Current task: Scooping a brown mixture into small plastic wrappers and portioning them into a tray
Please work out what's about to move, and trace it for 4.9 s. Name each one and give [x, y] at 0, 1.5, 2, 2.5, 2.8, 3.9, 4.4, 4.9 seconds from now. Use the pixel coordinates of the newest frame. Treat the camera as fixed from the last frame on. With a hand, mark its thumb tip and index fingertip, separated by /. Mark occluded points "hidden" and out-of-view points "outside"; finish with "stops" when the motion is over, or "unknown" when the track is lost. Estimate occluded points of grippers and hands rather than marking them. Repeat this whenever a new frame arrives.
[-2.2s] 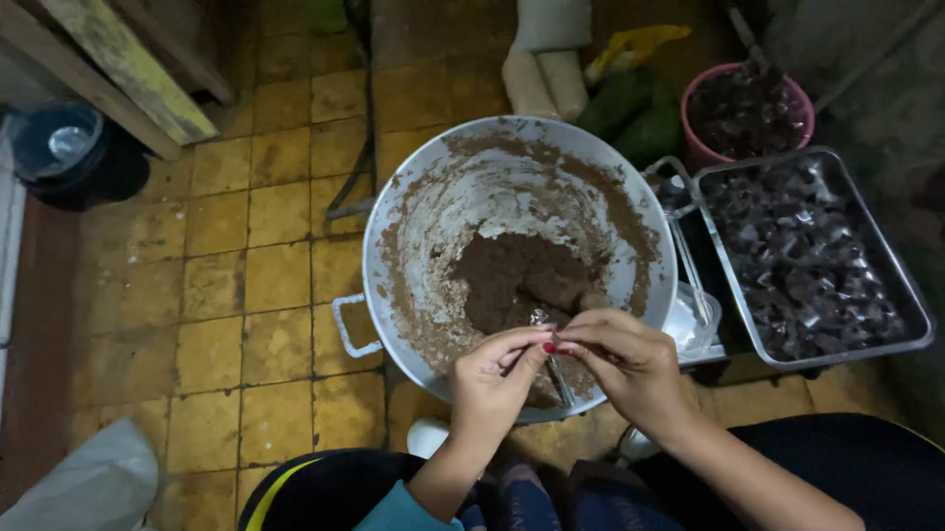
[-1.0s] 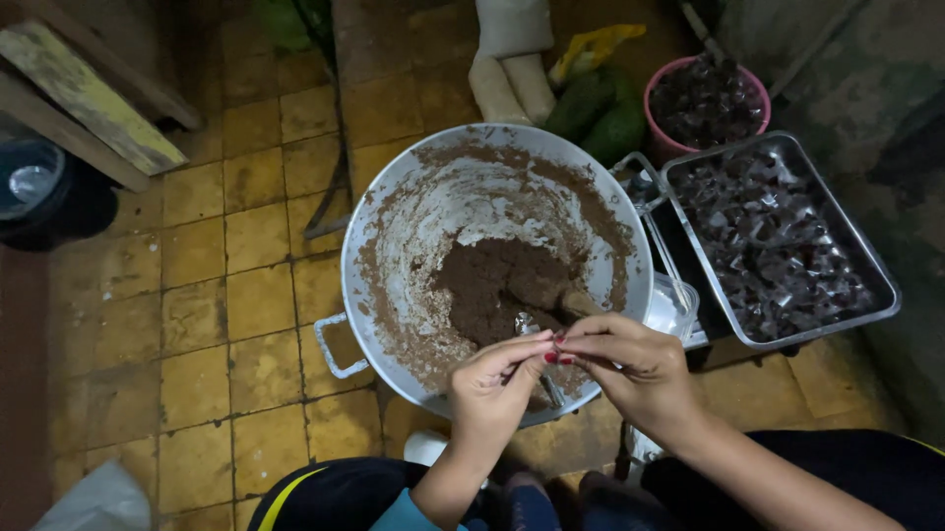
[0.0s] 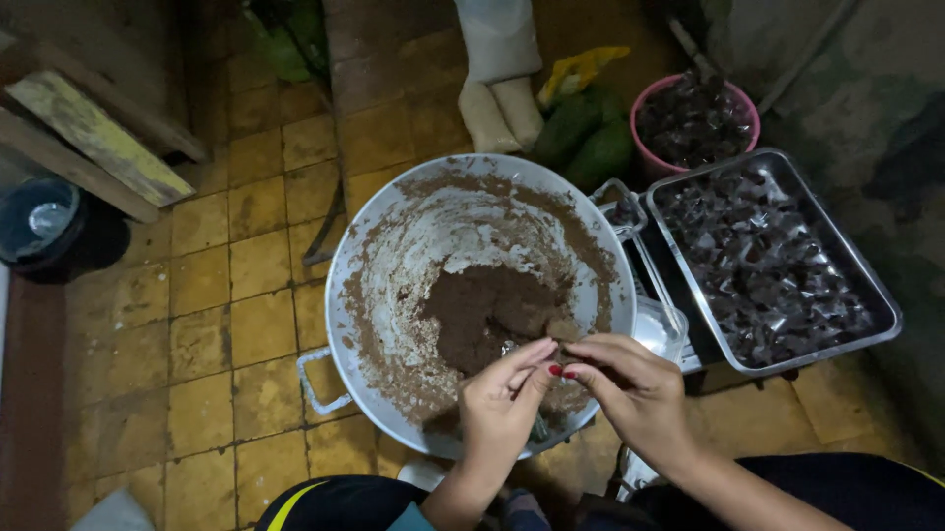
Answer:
small plastic wrapper with brown filling: [560, 355] [573, 354] [580, 359] [611, 351] [680, 326] hidden hidden hidden
left hand: [549, 368]/[547, 341] [561, 369]/[562, 344] [566, 369]/[563, 339] [596, 373]/[589, 332] [574, 385]/[575, 376] [557, 383]/[553, 405] [575, 388]/[566, 400] [568, 378]/[559, 338]
right hand: [576, 371]/[571, 346] [591, 361]/[582, 343] [596, 357]/[582, 340] [612, 360]/[611, 330] [695, 315]/[691, 305] [647, 352]/[636, 334] [638, 352]/[633, 349] [628, 358]/[609, 356]

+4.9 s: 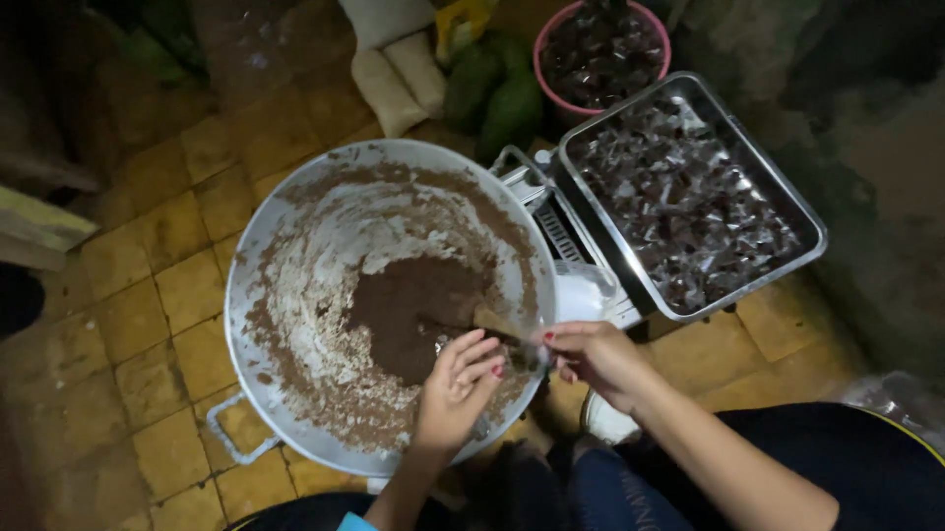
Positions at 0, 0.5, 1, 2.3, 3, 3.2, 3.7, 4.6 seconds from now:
small plastic wrapper with brown filling: [529, 354] [399, 364] [353, 366] [384, 346] [395, 344] [397, 342] [383, 333] [386, 340]
metal spoon: [444, 347] [444, 347] [451, 334] [452, 336] [380, 370] [380, 371] [380, 354] [387, 387]
left hand: [495, 375]/[481, 333] [388, 360]/[388, 350] [333, 378]/[337, 358] [362, 353]/[375, 329] [364, 343]/[388, 331] [365, 343]/[389, 330] [360, 344]/[377, 324] [363, 347]/[380, 324]
right hand: [556, 339]/[538, 339] [498, 364]/[487, 352] [455, 334]/[457, 330] [495, 321]/[469, 315] [440, 411]/[409, 395] [444, 414]/[410, 397] [459, 383]/[422, 375] [470, 412]/[432, 401]

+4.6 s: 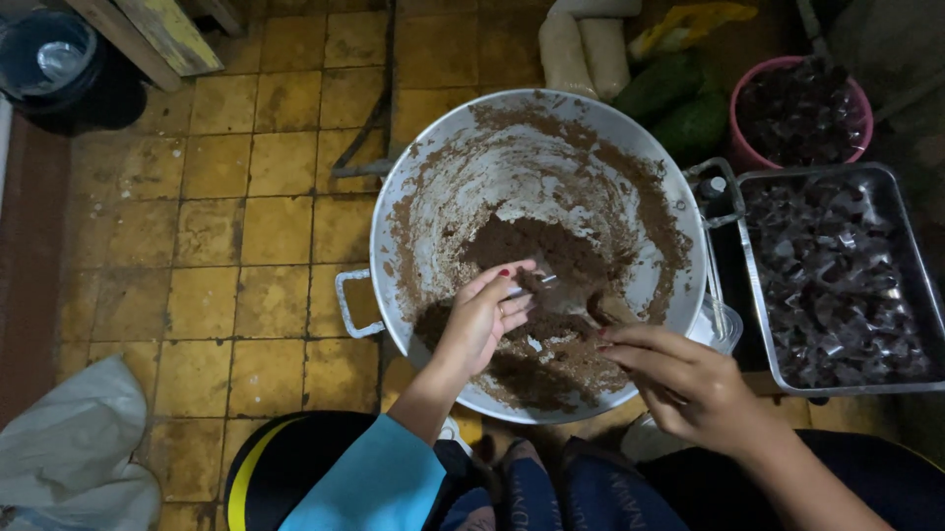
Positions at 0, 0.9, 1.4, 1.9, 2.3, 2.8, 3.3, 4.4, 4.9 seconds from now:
small plastic wrapper with brown filling: [529, 282] [532, 296] [534, 291] [534, 294] [535, 290] [505, 262] [499, 260] [515, 277] [517, 276]
metal spoon: [582, 320] [584, 308] [591, 311] [596, 312] [602, 318] [549, 295] [548, 295] [567, 283] [558, 297]
left hand: [507, 279]/[527, 265] [511, 281]/[542, 273] [515, 278]/[542, 273] [508, 281]/[535, 275] [509, 279]/[534, 275] [477, 272]/[497, 249] [472, 268]/[494, 249] [489, 270]/[514, 258] [493, 272]/[519, 260]
right hand: [633, 377]/[610, 352] [632, 357]/[610, 342] [645, 360]/[622, 344] [646, 350]/[624, 339] [656, 353]/[628, 343] [571, 311]/[562, 292] [583, 288]/[571, 288] [608, 338]/[594, 317] [596, 348]/[583, 327]

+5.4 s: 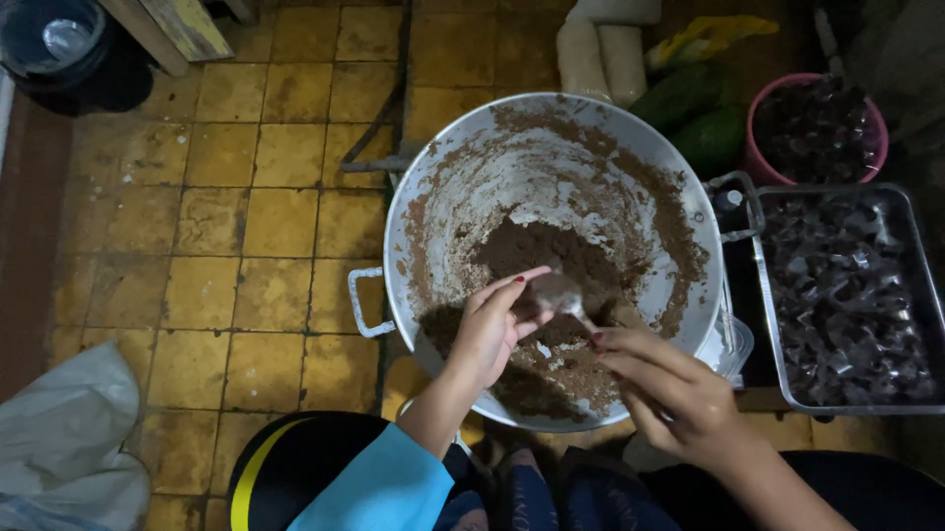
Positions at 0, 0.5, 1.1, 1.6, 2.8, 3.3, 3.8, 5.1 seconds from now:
small plastic wrapper with brown filling: [530, 298] [537, 290] [538, 284] [538, 283] [565, 320] [558, 343] [563, 343] [571, 343]
metal spoon: [582, 317] [606, 309] [632, 323] [554, 336] [549, 377] stops
left hand: [519, 279]/[546, 270] [514, 279]/[539, 268] [508, 278]/[530, 266] [514, 310]/[537, 268] [545, 327]/[567, 296] [577, 354]/[550, 265] [580, 356]/[552, 268] [566, 338]/[573, 326]
right hand: [625, 371]/[606, 349] [652, 366]/[630, 353] [675, 332]/[649, 321] [556, 383]/[556, 344] [589, 336]/[583, 323] [577, 338]/[583, 319] [582, 347]/[577, 319] [592, 337]/[589, 335]

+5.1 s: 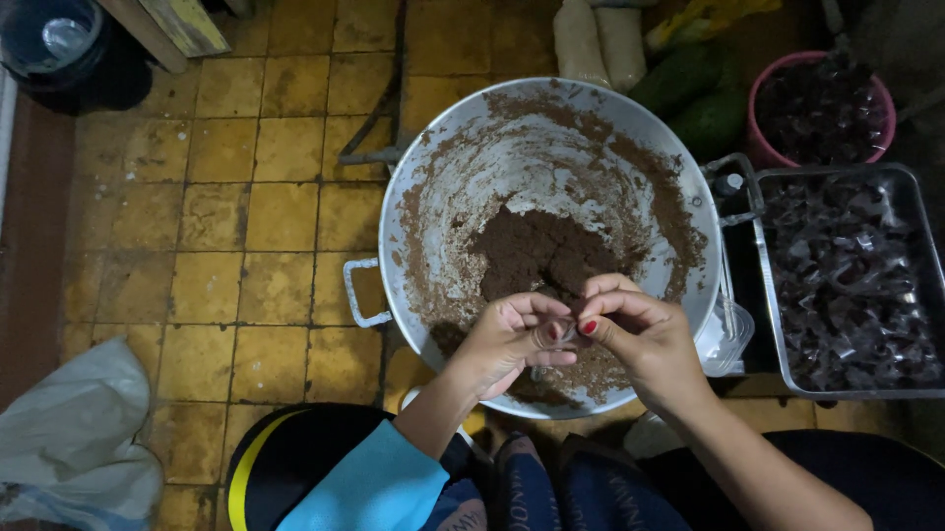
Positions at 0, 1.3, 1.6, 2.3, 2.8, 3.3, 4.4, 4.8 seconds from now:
small plastic wrapper with brown filling: [564, 332] [563, 316] [567, 309] [561, 318] [573, 319] [568, 316] stops
left hand: [559, 327]/[567, 315] [546, 307]/[542, 301] [569, 329]/[564, 300] [541, 306]/[552, 296] [556, 319]/[560, 301] [543, 313]/[549, 299] [557, 322]/[560, 300] [551, 317]/[557, 301]
right hand: [584, 325]/[582, 323] [582, 315]/[580, 313] [587, 308]/[583, 300] [578, 343]/[567, 297] stops

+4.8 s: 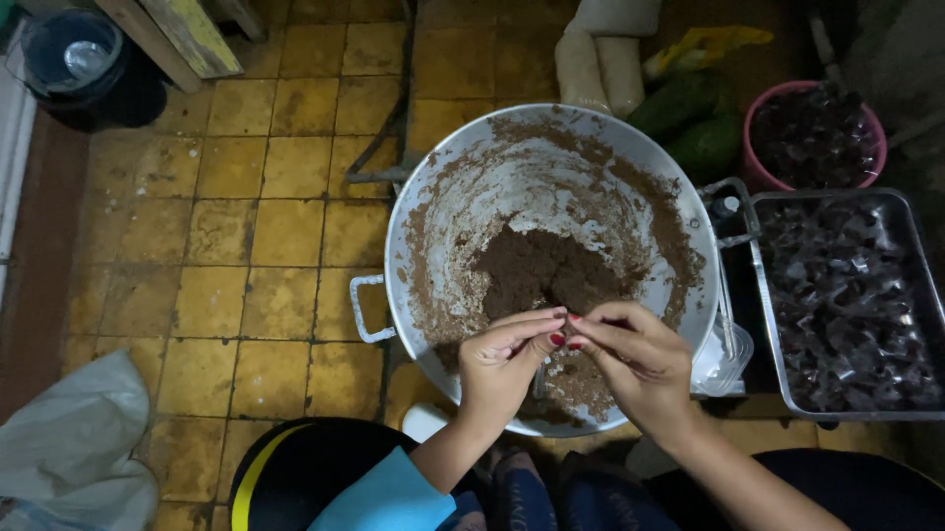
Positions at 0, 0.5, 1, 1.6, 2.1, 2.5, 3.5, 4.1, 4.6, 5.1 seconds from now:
right hand: [579, 342]/[576, 315] [579, 347]/[582, 329] [583, 352]/[580, 334] [579, 354]/[578, 336] [583, 354]/[578, 336] [581, 353]/[579, 323] [591, 356]/[599, 326] [594, 347]/[592, 330] [588, 348]/[585, 332] [586, 350]/[590, 327]

